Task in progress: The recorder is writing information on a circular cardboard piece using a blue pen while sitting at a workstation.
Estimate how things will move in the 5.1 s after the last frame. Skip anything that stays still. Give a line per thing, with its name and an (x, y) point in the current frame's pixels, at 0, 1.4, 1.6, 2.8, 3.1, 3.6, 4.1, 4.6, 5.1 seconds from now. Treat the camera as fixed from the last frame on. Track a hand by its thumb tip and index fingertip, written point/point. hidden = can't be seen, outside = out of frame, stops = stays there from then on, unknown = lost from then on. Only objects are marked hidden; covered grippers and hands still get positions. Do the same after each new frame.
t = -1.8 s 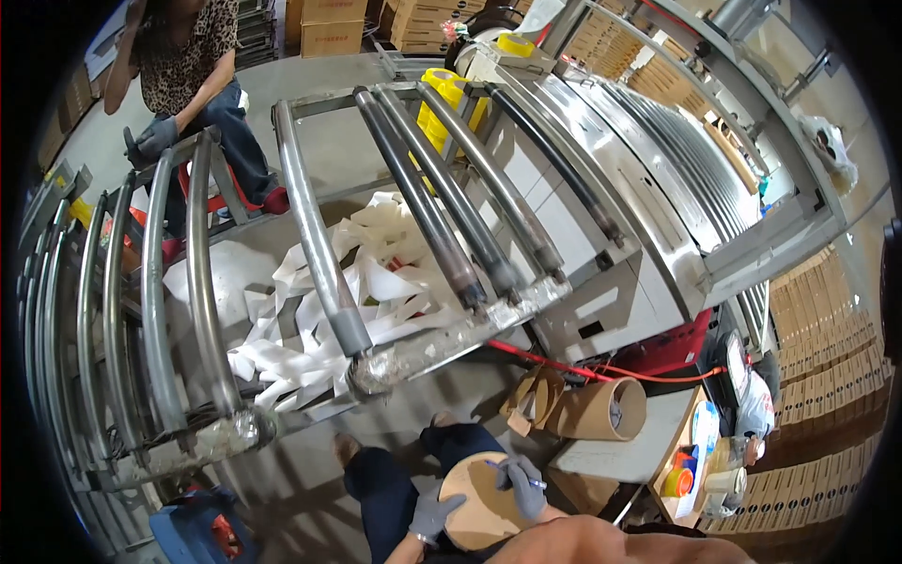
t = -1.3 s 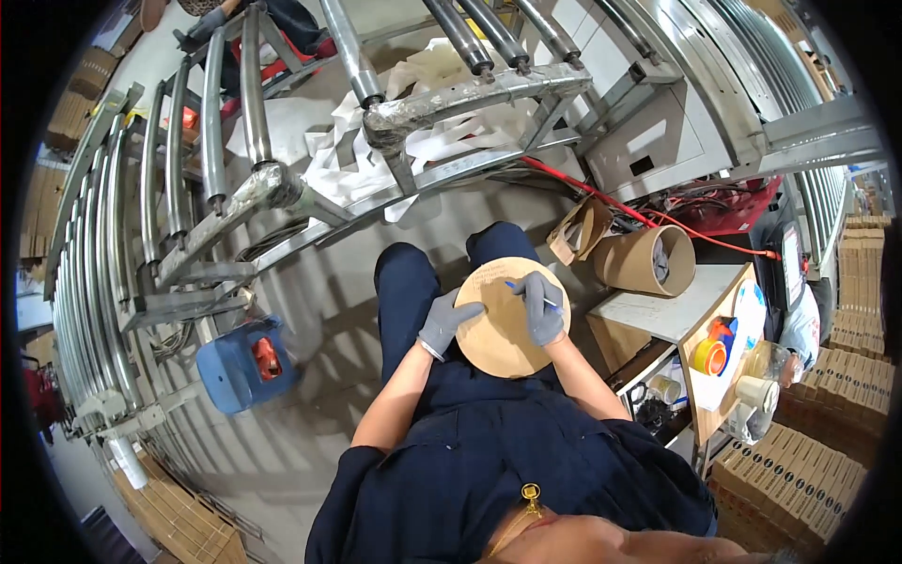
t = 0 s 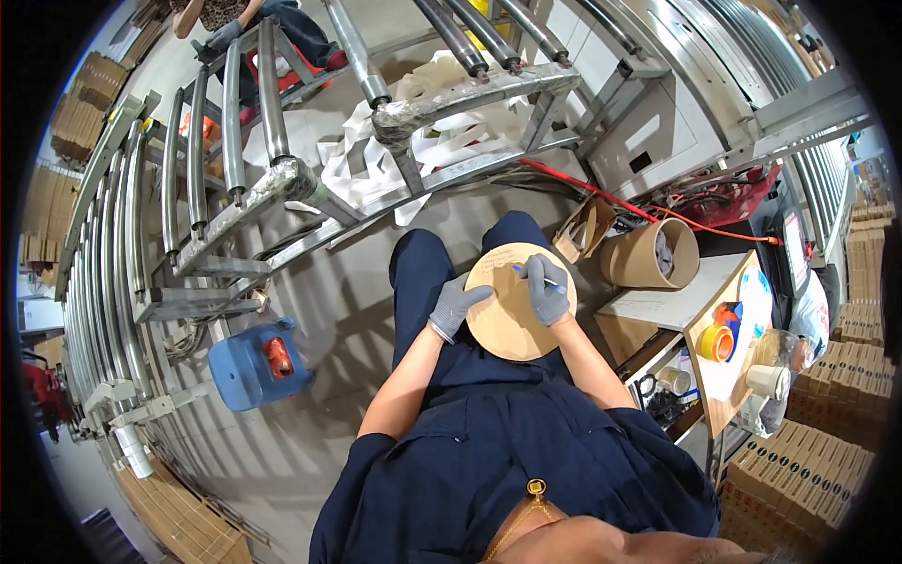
blue and white pen: (538, 278) (540, 277) (540, 278) (546, 277) (557, 277) (593, 249) (538, 302) (524, 308) (502, 301)
right hand: (532, 263)/(529, 274) (538, 259)/(532, 275) (537, 261)/(533, 275) (542, 262)/(537, 275) (555, 261)/(543, 271) (613, 259)/(589, 243) (533, 303)/(530, 296) (517, 307)/(518, 304) (491, 295)/(494, 297)

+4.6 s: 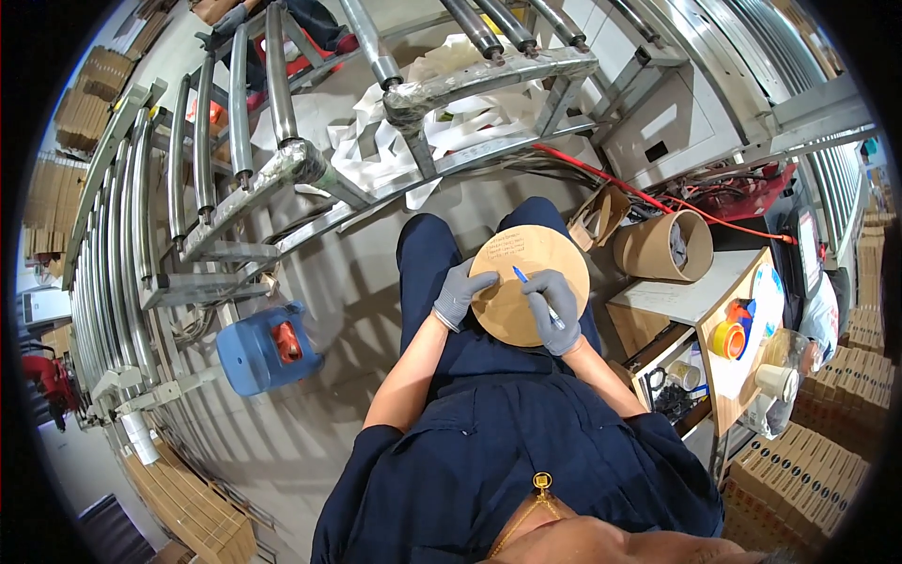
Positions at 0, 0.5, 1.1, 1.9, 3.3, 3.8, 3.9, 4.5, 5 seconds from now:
blue and white pen: (537, 296) (514, 289) stops
right hand: (530, 295)/(530, 292) (503, 282)/(506, 284) stops

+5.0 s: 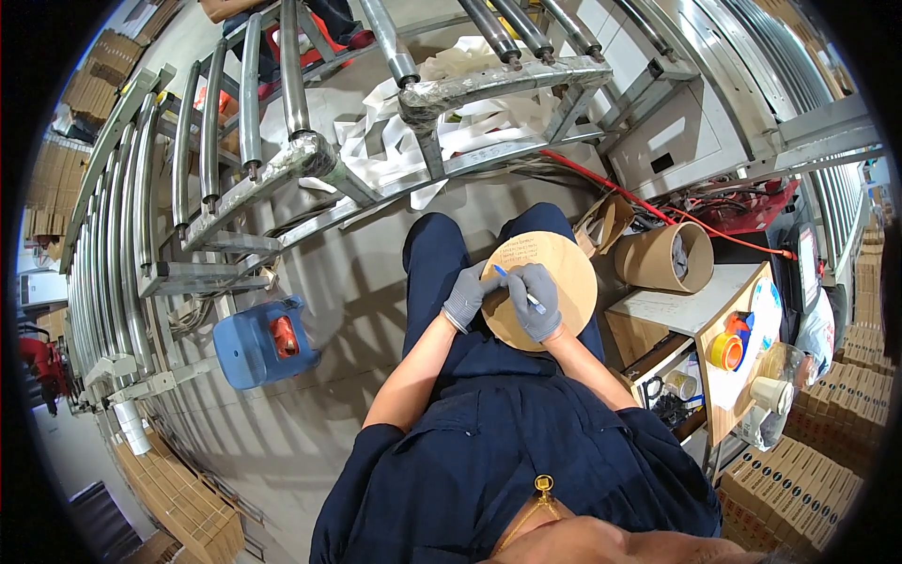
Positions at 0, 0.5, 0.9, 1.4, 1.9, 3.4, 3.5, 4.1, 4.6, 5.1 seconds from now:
round brown cardboard disc: (538, 290) (539, 291) (538, 290) (538, 290) hidden (532, 296) (533, 295) (559, 298) stops
blue and white pen: (520, 289) (522, 288) (521, 287) (523, 288) (523, 288) (599, 269) (599, 270) (622, 283) (630, 279) (564, 289)
right hand: (512, 279)/(510, 284) (512, 279)/(511, 284) (512, 278)/(513, 283) (513, 280)/(513, 283) (513, 283)/(512, 284) (585, 267)/(589, 252) (584, 268)/(588, 254) (608, 278)/(614, 265) (619, 272)/(627, 257) (561, 289)/(554, 276)

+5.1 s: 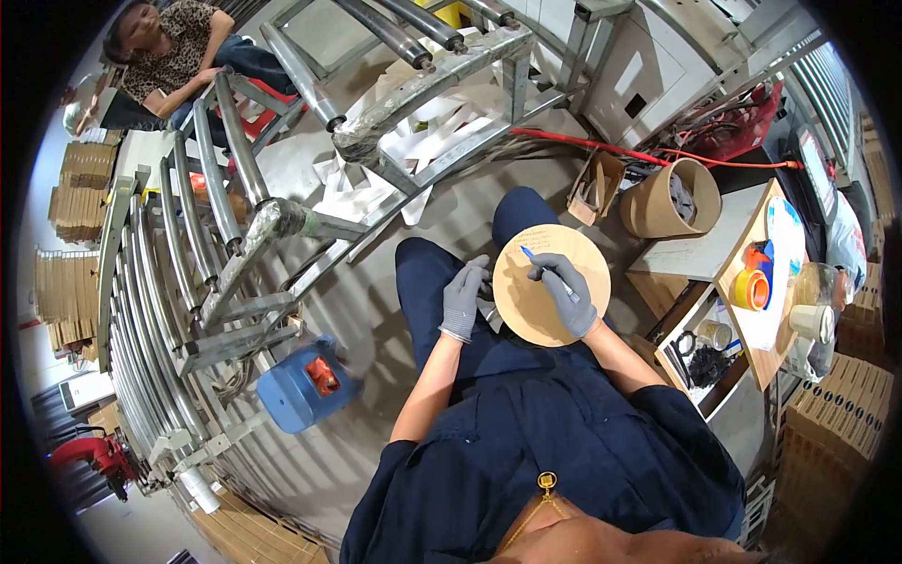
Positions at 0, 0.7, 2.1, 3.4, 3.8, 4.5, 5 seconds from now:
blue and white pen: (550, 274) (539, 276) (536, 251) (545, 245) (541, 261) (613, 246) (588, 259)
left hand: (477, 269)/(484, 260) (499, 285)/(491, 261) (506, 274)/(498, 261) (508, 274)/(502, 262) (505, 276)/(499, 261) (502, 280)/(498, 263) (495, 279)/(494, 271)
right hand: (547, 274)/(537, 263) (563, 259)/(540, 275) (521, 239)/(520, 249) (534, 235)/(533, 241) (531, 251)/(525, 255) (620, 226)/(599, 238) (584, 243)/(572, 248)

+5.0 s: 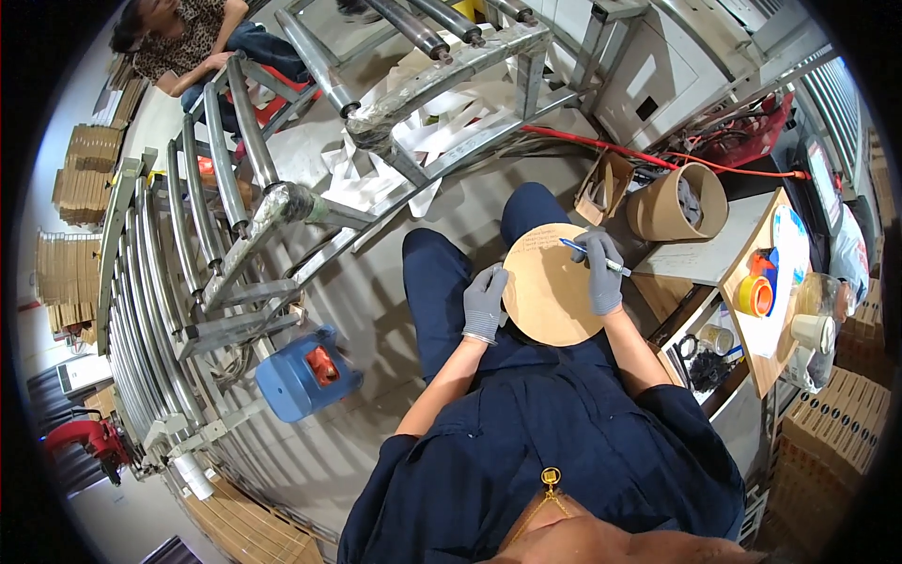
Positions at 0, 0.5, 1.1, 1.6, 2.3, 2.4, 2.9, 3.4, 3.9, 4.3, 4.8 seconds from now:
blue and white pen: (595, 257) (580, 263) (544, 282) (543, 282) (543, 283) (543, 283) (546, 280) stops
left hand: (501, 273)/(500, 265) (506, 279)/(508, 280) (515, 282)/(518, 282) stops
right hand: (592, 240)/(580, 245) (578, 248)/(566, 250) (530, 274)/(530, 275) (530, 274)/(530, 276) unknown

